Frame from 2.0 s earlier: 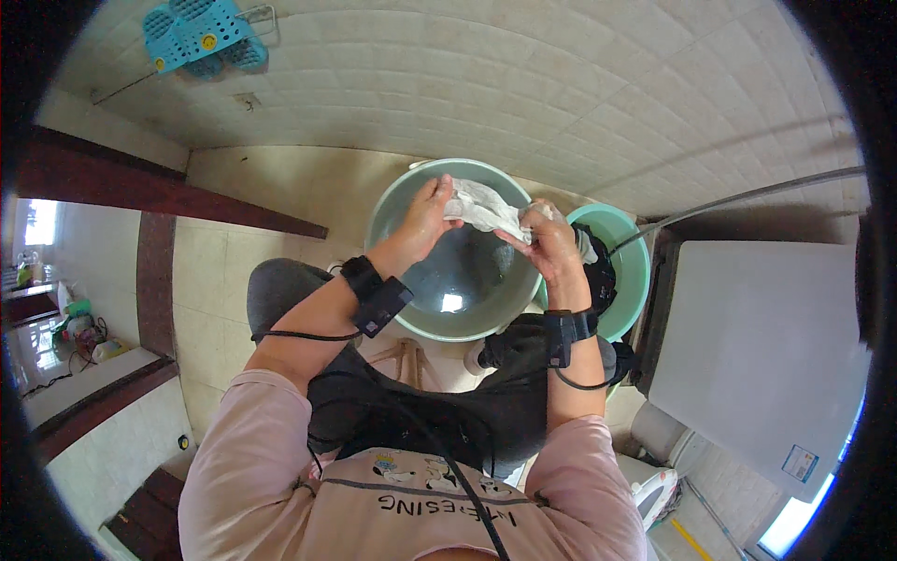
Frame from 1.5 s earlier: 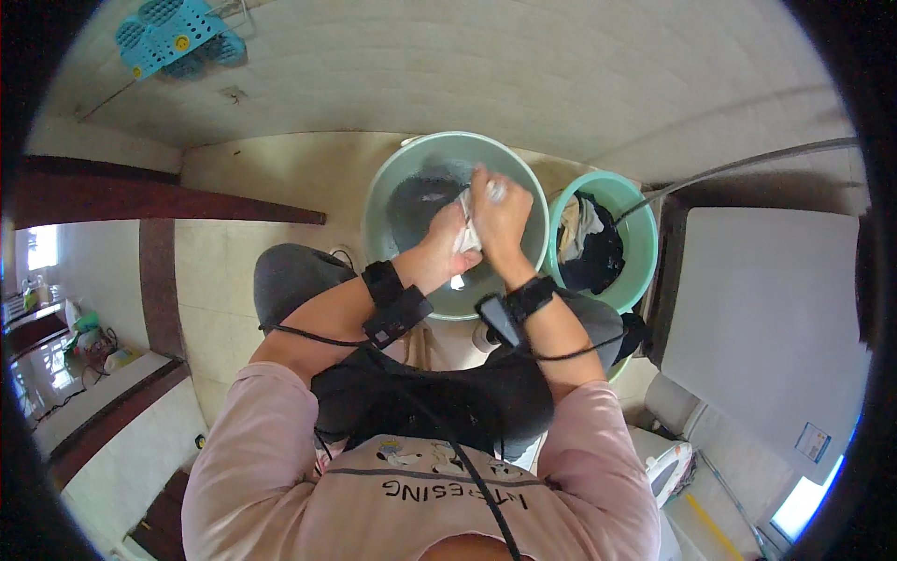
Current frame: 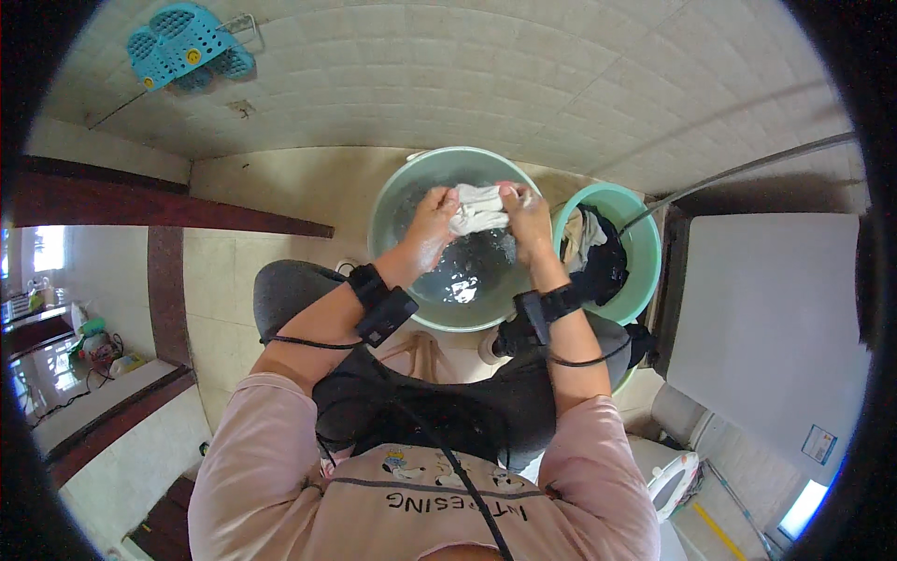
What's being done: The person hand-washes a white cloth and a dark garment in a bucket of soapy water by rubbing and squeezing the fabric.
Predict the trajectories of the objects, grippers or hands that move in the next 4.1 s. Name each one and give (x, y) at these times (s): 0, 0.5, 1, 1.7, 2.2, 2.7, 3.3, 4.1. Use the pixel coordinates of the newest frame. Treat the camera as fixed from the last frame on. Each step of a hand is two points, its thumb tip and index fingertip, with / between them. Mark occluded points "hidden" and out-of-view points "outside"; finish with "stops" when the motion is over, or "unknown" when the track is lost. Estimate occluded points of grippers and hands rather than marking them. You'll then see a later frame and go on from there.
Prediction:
white cloth: (478, 209) (457, 233) (474, 252) (485, 235) (486, 207) (457, 229) (476, 255) (476, 210)
left hand: (452, 197)/(463, 197) (458, 205)/(469, 214) (475, 220)/(485, 234) (472, 212)/(489, 225) (462, 191)/(477, 192) (464, 207)/(467, 227) (476, 222)/(478, 239) (452, 178)/(476, 189)
right hand: (501, 190)/(497, 192) (451, 207)/(460, 221) (482, 193)/(483, 217) (506, 183)/(499, 205) (504, 190)/(500, 194) (454, 210)/(461, 224) (480, 193)/(484, 219) (527, 186)/(504, 205)

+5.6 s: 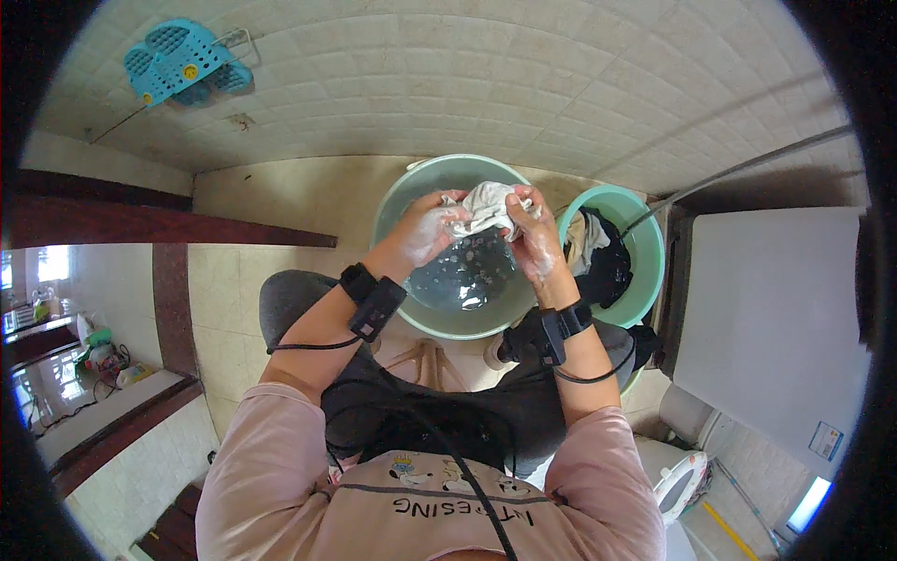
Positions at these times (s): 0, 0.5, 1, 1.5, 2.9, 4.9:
white cloth: (486, 206) (473, 197) (465, 212) (481, 215) (480, 235) (477, 233)
left hand: (460, 207)/(470, 196) (434, 170)/(453, 171) (447, 177)/(461, 176) (465, 187)/(484, 195) (453, 204)/(477, 212) (467, 219)/(476, 221)
right hand: (513, 197)/(514, 193) (519, 196)/(515, 190) (487, 209)/(475, 209) (507, 191)/(505, 196) (509, 191)/(495, 208) (490, 206)/(495, 208)

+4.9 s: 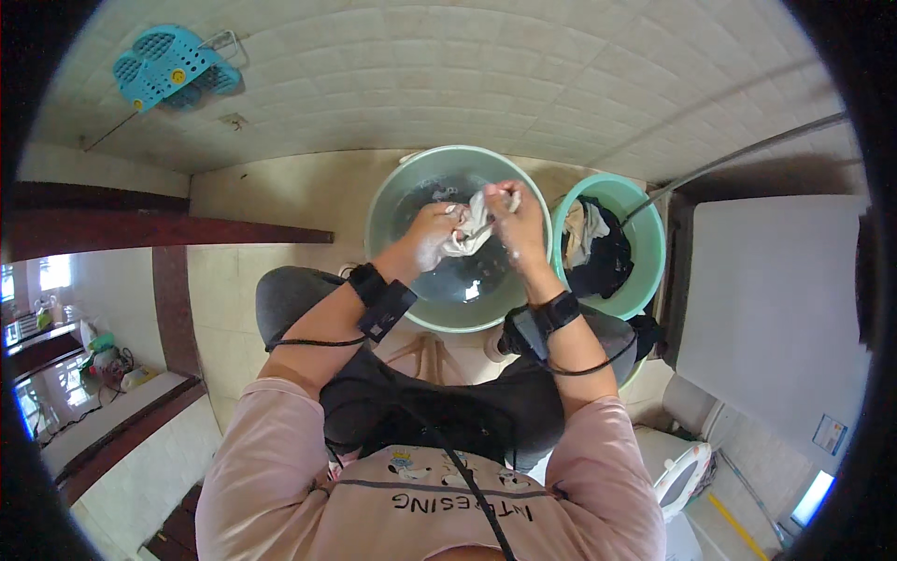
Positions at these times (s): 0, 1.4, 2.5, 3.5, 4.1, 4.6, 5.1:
white cloth: (472, 224) (464, 202) (477, 199) (462, 206) (447, 227) (476, 249) (436, 229)
left hand: (462, 211)/(472, 213) (420, 185)/(439, 177) (422, 176)/(443, 174) (449, 182)/(458, 176) (436, 207)/(459, 202) (466, 221)/(481, 228) (436, 220)/(452, 229)
right hand: (485, 196)/(490, 199) (502, 193)/(495, 183) (502, 200)/(499, 199) (490, 200)/(487, 199) (446, 210)/(454, 221) (472, 187)/(479, 208) (422, 222)/(441, 241)

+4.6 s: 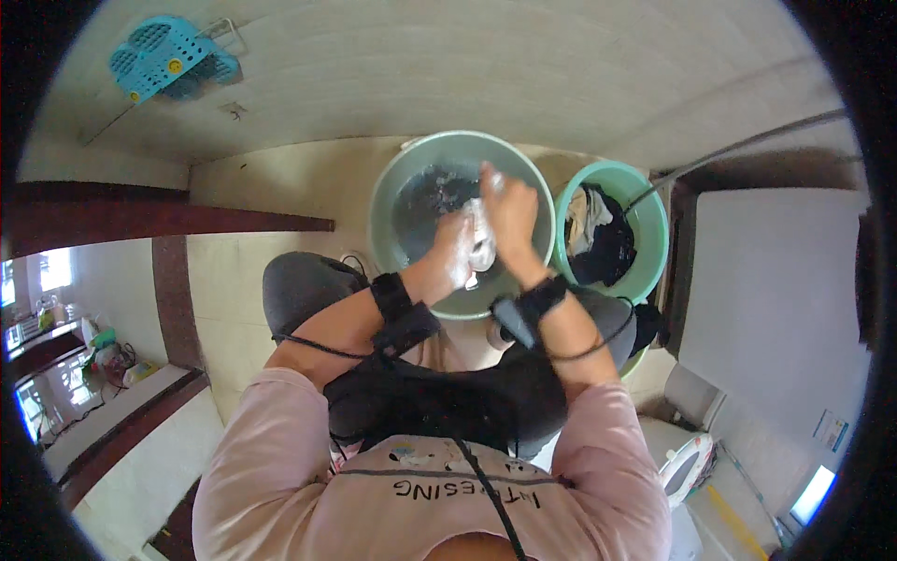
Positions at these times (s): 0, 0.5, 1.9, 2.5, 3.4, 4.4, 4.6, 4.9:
white cloth: (479, 236) (439, 215) (464, 206) (449, 226) (452, 219) (452, 231) (463, 227) (453, 217)
left hand: (469, 207)/(485, 214) (439, 206)/(455, 215) (436, 185)/(464, 182) (432, 222)/(428, 216) (457, 198)/(462, 204) (431, 212)/(439, 216) (431, 211)/(428, 212) (416, 207)/(425, 209)
right hand: (476, 172)/(483, 194) (425, 207)/(444, 227) (521, 174)/(508, 178) (473, 226)/(480, 222) (443, 207)/(438, 209) (462, 216)/(463, 222) (496, 227)/(503, 224) (467, 212)/(465, 211)

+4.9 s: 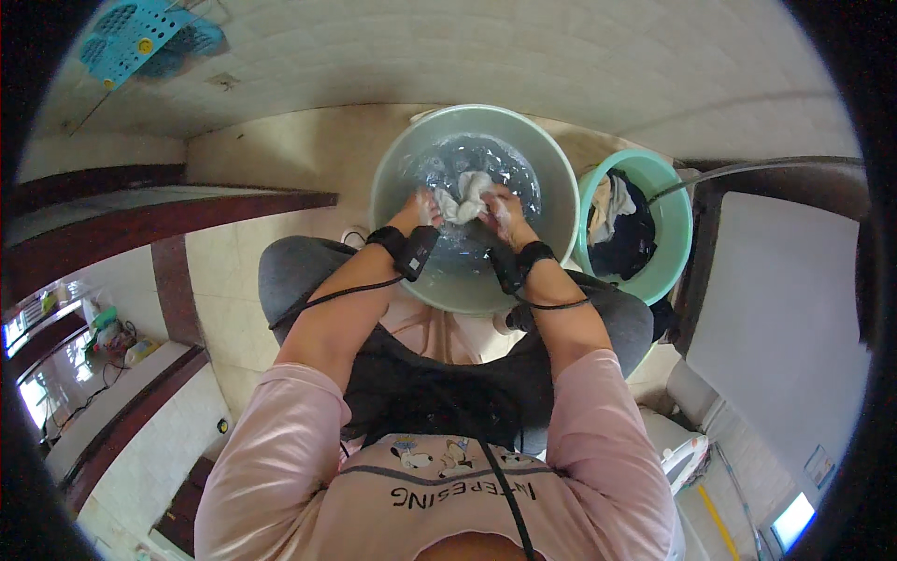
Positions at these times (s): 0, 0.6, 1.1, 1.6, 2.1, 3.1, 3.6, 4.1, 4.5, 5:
white cloth: (465, 198) (436, 198) (451, 192) (468, 216) (440, 205) (454, 199) (516, 221) (513, 209) (460, 203) (469, 216)
left hand: (427, 186)/(436, 188) (442, 188)/(451, 190) (461, 213)/(452, 206) (409, 180)/(423, 179) (443, 175)/(462, 182) (451, 208)/(446, 198) (514, 225)/(521, 217) (470, 201)/(467, 198) (442, 223)/(449, 209) (442, 214)/(436, 205)
right hand: (481, 194)/(479, 192) (430, 214)/(430, 205) (468, 230)/(467, 220) (485, 221)/(487, 216) (437, 193)/(435, 189) (496, 196)/(489, 198) (474, 224)/(474, 217) (532, 206)/(513, 195) (483, 199)/(489, 198) (490, 207)/(491, 206)

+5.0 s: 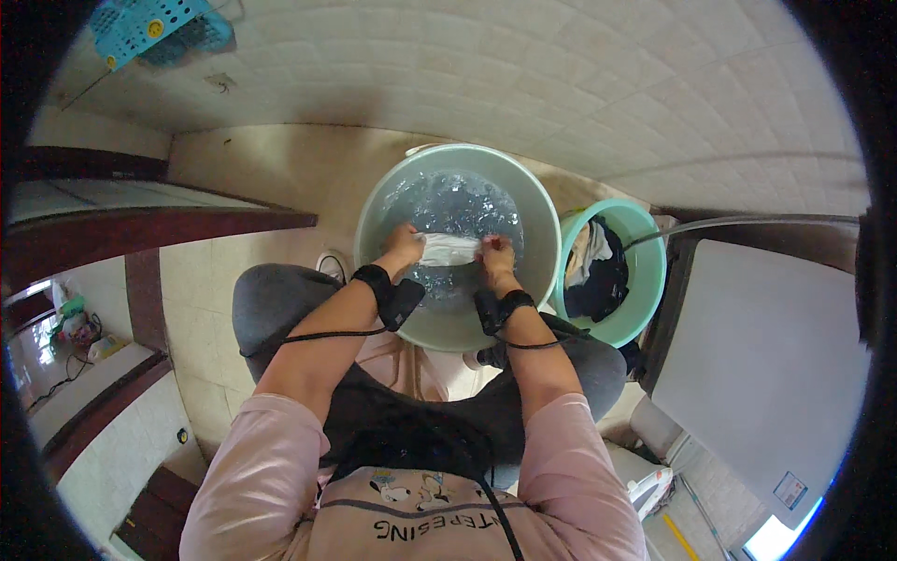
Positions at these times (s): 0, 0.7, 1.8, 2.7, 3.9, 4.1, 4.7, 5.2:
white cloth: (450, 250) (419, 233) (428, 239) (435, 235) (503, 253) (494, 257) (459, 285) hidden
left hand: (424, 245)/(418, 236) (418, 218)/(430, 225) (419, 216)/(430, 223) (421, 216)/(424, 217) (505, 219)/(511, 212) (507, 241)/(505, 222) (474, 285)/(476, 274) (469, 235)/(454, 252)
right hand: (471, 242)/(472, 241) (416, 233)/(417, 234) (438, 234)/(434, 243) (446, 272)/(452, 264) (528, 242)/(524, 237) (522, 245)/(503, 238) (444, 305)/(439, 290) (414, 280)/(415, 274)

